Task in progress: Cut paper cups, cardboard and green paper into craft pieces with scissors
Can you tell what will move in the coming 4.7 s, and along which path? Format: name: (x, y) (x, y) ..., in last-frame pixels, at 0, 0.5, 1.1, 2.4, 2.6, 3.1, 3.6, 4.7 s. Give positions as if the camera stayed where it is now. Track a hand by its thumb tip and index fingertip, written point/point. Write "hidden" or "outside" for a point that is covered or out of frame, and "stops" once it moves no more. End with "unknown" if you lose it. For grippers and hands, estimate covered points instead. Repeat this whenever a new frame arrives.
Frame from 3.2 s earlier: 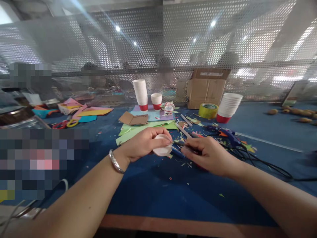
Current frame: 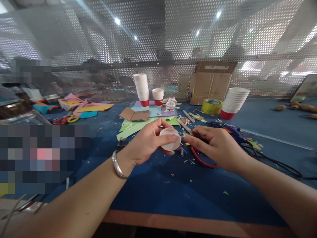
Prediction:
cut-down white paper cup base: (170, 139) (172, 143) (178, 149) (171, 137) (171, 138) (171, 143) (171, 145) (173, 138)
left hand: (181, 136)/(171, 131) (184, 143)/(178, 132) (190, 147)/(184, 139) (180, 134)/(176, 129) (180, 133)/(176, 129) (179, 133)/(176, 134) (180, 135)/(176, 135) (180, 134)/(174, 127)
right hand: (185, 137)/(199, 146) (184, 143)/(185, 145) (190, 144)/(192, 148) (185, 142)/(196, 151) (185, 142)/(196, 151) (185, 143)/(198, 152) (185, 145)/(201, 154) (188, 131)/(197, 142)

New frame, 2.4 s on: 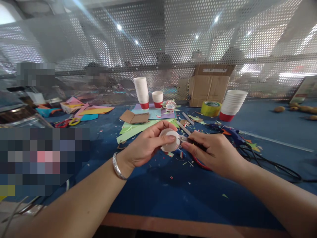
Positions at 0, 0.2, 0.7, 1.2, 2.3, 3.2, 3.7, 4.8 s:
cut-down white paper cup base: (169, 140) (169, 141) (169, 145) (170, 148) (171, 140) (174, 138) (171, 139) (169, 135)
left hand: (178, 137)/(175, 132) (178, 136)/(174, 132) (177, 136)/(175, 137) (178, 137)/(174, 138) (178, 136)/(173, 130) (178, 139)/(177, 128) (177, 132)/(169, 133) (179, 149)/(176, 128)
right hand: (183, 145)/(194, 153) (183, 145)/(195, 153) (183, 145)/(196, 155) (183, 147)/(199, 157) (186, 134)/(195, 144) (186, 131)/(194, 143) (184, 135)/(190, 153) (183, 138)/(192, 152)

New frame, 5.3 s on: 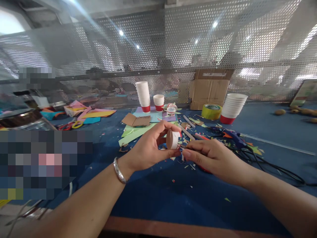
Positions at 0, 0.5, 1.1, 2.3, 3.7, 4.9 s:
cut-down white paper cup base: (173, 140) (173, 140) (173, 140) (176, 145) (178, 139) (178, 145)
red-handled scissors: (197, 153) (197, 154) (197, 153) (202, 146) (200, 145) (199, 149)
left hand: (183, 154)/(179, 133) (182, 155)/(179, 133) (182, 153)/(180, 134) (184, 146)/(182, 141) (185, 141)/(185, 138) (187, 146)/(179, 153)
right hand: (182, 151)/(191, 165) (182, 152)/(190, 165) (182, 152)/(199, 165) (187, 145)/(192, 145) (189, 144)/(195, 147) (188, 148)/(198, 158)

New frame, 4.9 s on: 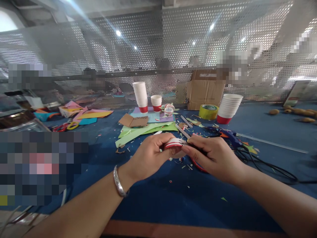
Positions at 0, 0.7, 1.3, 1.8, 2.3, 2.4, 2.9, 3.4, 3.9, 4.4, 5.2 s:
cut-down white paper cup base: (174, 145) (174, 147) (175, 149) (176, 151) (171, 141) (171, 141) (166, 135) (171, 141) (172, 144) (167, 139) (170, 147)
red-handled scissors: (195, 149) (195, 150) (195, 152) (195, 152) (197, 152) (197, 152) (195, 146) (195, 142) (194, 145) stops
left hand: (183, 146)/(176, 154) (183, 147)/(168, 154) (184, 149)/(170, 156) (186, 149)/(173, 156) (181, 141)/(178, 138) (181, 142)/(177, 136) (175, 137)/(170, 134) (176, 140)/(177, 138) (180, 143)/(181, 144) (177, 143)/(173, 139) (174, 145)/(174, 147)
right hand: (184, 148)/(194, 158) (182, 147)/(187, 158) (181, 147)/(188, 159) (183, 144)/(197, 159) (188, 131)/(193, 146) (186, 132)/(191, 146) (184, 140)/(193, 149) (183, 144)/(189, 146) (184, 147)/(185, 148) (183, 143)/(188, 146) (183, 146)/(191, 153)

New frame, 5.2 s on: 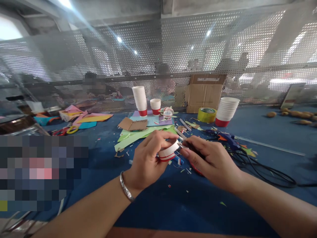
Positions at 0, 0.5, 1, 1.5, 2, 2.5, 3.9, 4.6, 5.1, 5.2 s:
cut-down white paper cup base: (168, 151) (169, 150) (162, 137) (161, 136) (157, 135) (164, 139) (163, 143) (170, 149) (172, 152) (171, 152)
red-handled scissors: (193, 150) (194, 152) (194, 151) (185, 172) (185, 158) (190, 152) (189, 153) (189, 150) stops
left hand: (172, 149)/(172, 151) (172, 149)/(175, 152) (172, 137)/(164, 128) (165, 133)/(163, 130) (160, 132)/(161, 127) (168, 140)/(170, 131) (173, 143)/(170, 135) (176, 144)/(168, 140) (178, 145)/(169, 142) (178, 146)/(169, 143)
right hand: (181, 150)/(189, 157) (182, 152)/(190, 164) (184, 141)/(193, 152) (177, 177)/(181, 175) (182, 161)/(178, 155) (183, 149)/(176, 147) (184, 154)/(176, 153) (186, 153)/(177, 143) stops

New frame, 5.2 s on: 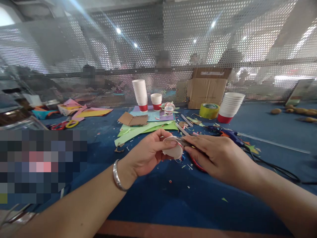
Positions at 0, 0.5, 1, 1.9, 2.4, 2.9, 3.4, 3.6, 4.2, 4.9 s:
right hand: (188, 148)/(180, 139) (189, 146)/(182, 138) (189, 148)/(180, 140) (189, 149)/(180, 141) (189, 149)/(180, 143) (189, 146)/(182, 140) (188, 147)/(181, 141) (189, 148)/(181, 142) (190, 147)/(181, 142) (186, 140)/(184, 138)

